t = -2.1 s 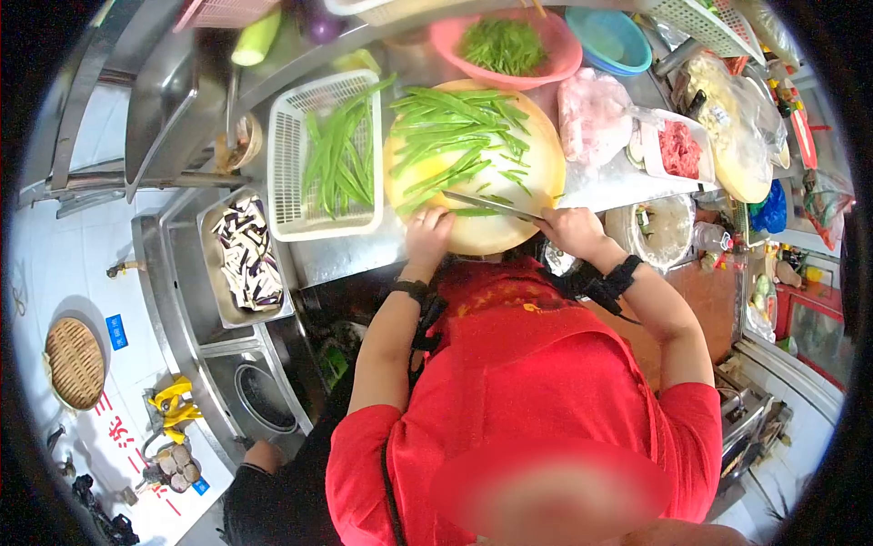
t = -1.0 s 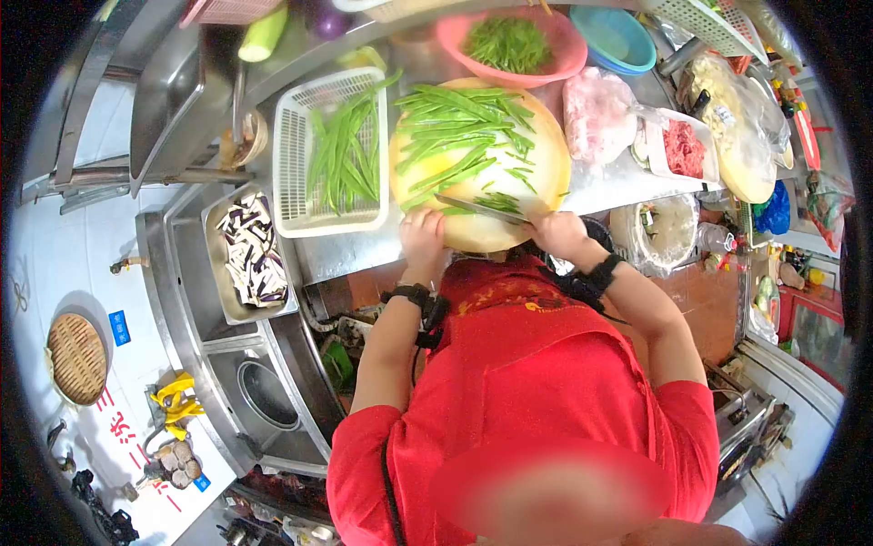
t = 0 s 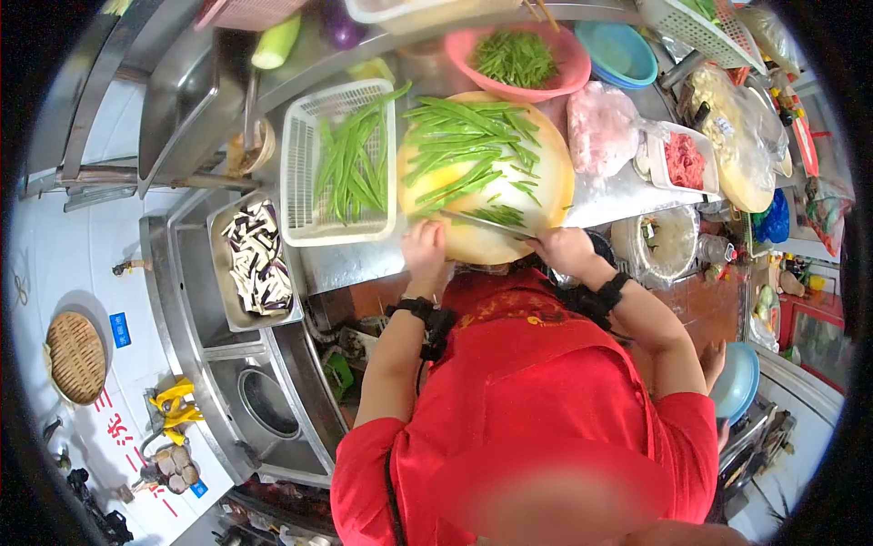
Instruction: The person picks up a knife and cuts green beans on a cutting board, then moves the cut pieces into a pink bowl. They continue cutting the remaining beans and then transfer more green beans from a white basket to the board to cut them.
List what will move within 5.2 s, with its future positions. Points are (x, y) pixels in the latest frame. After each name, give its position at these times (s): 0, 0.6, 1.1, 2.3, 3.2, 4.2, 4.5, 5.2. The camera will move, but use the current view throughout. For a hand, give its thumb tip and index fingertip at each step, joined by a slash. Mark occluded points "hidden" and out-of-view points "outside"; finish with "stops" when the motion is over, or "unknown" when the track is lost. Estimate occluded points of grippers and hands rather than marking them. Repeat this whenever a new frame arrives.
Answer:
kitchen cleaver: (496, 228) (505, 224) (530, 204) (531, 221) (515, 225) (506, 218) stops
flat green bean: hidden (449, 183) (461, 196) (475, 215) stops
left hand: (443, 229)/(440, 224) (431, 217)/(424, 201) (442, 221)/(434, 207) (448, 230)/(452, 224) (447, 230)/(455, 220) (438, 231)/(443, 220) (449, 226)/(455, 218) (445, 228)/(450, 219)
right hand: (530, 243)/(544, 243) (539, 244)/(552, 241) (555, 232)/(567, 233) (562, 244)/(573, 243) (548, 244)/(560, 241) (536, 238)/(549, 233) stops

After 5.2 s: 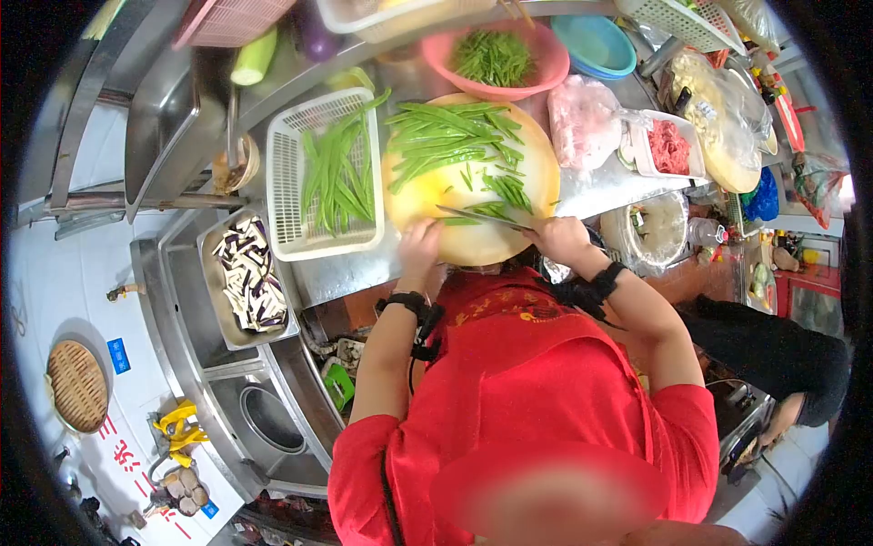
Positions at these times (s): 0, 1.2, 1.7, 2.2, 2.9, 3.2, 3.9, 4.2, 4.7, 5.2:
kitchen cleaver: (491, 221) (478, 225) (484, 228) (497, 223) (508, 216) (515, 205) (522, 201) (535, 194) (526, 222) (518, 220)
flat green bean: (461, 220) (463, 239) (459, 225) hidden hidden hidden hidden hidden hidden hidden
flat green bean: hidden hidden hidden hidden (443, 200) (448, 226) (456, 204) (456, 204) (447, 211) (466, 226)
left hand: (434, 232)/(439, 223) (442, 239)/(440, 236) (444, 235)/(440, 233) (434, 207)/(428, 198) (430, 231)/(431, 229) (426, 254)/(419, 244) (432, 228)/(429, 210) (444, 177)/(443, 160) (431, 227)/(427, 213) (448, 238)/(448, 224)
right hand: (523, 234)/(535, 227) (513, 241)/(523, 226) (517, 244)/(533, 242) (533, 243)/(549, 242) (541, 236)/(556, 235) (545, 225)/(559, 224) (557, 231)/(570, 234) (565, 230)/(578, 234) (557, 248)/(568, 249) (552, 242)/(562, 239)

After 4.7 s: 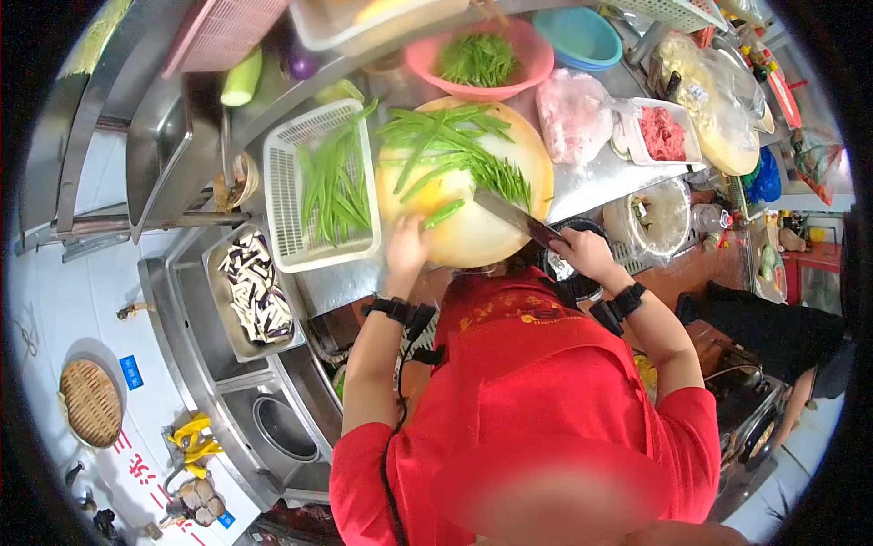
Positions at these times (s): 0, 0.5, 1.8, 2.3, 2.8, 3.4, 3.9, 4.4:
kitchen cleaver: (521, 220) (513, 219) (495, 214) stops
flat green bean: (442, 214) (461, 228) (443, 225) (443, 225) (443, 225) (443, 225) (456, 223) (466, 222)
left hand: (428, 231)/(423, 218) (445, 241)/(444, 227) (400, 192)/(390, 189) (402, 238)/(401, 238) (398, 276)/(399, 247) (429, 284)/(437, 273) (439, 234)/(440, 224) (445, 233)/(451, 225)
right hand: (553, 244)/(565, 244) (548, 238)/(558, 234) (530, 234)/(544, 233) (530, 234)/(544, 232) (527, 231)/(541, 228) (528, 237)/(543, 233) (530, 234)/(545, 230) (523, 234)/(539, 231)

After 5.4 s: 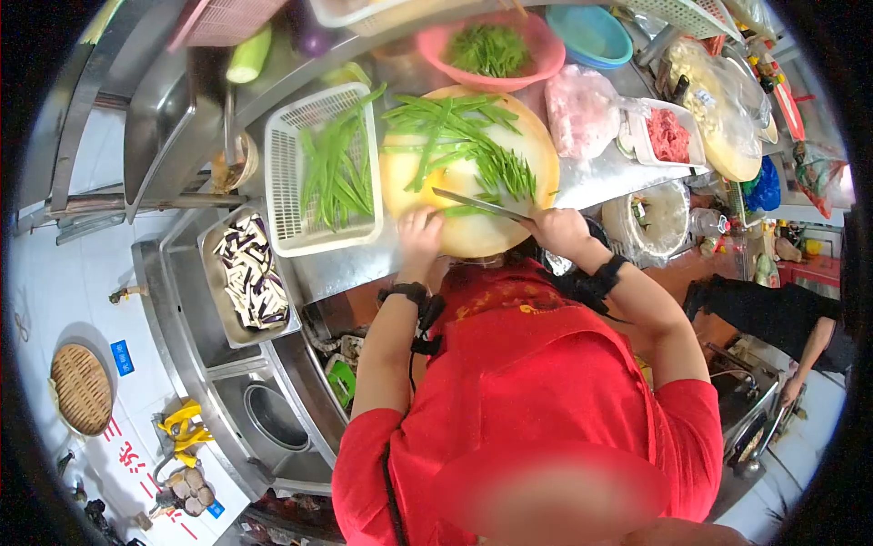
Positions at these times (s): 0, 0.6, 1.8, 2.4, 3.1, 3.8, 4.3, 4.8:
kitchen cleaver: (488, 206) (491, 204) (479, 207) (476, 209) (475, 211) (472, 217) (547, 177) (558, 184)
bunch of sliced green beans: (507, 171) (507, 171) (507, 171) (507, 171) (507, 171) (507, 171) (496, 191) (514, 171)
left hand: (438, 225)/(441, 218) (440, 223)/(449, 213) (446, 221)/(447, 213) (441, 222)/(440, 218) (433, 220)/(429, 218) (429, 224)/(425, 222) (484, 215)/(462, 191) (523, 188)/(505, 163)
right hand: (524, 224)/(538, 221) (526, 222)/(539, 216) (514, 226)/(527, 221) (512, 227)/(526, 222) (509, 228)/(522, 223) (507, 233)/(520, 229) (600, 209)/(598, 192) (597, 204)/(584, 186)

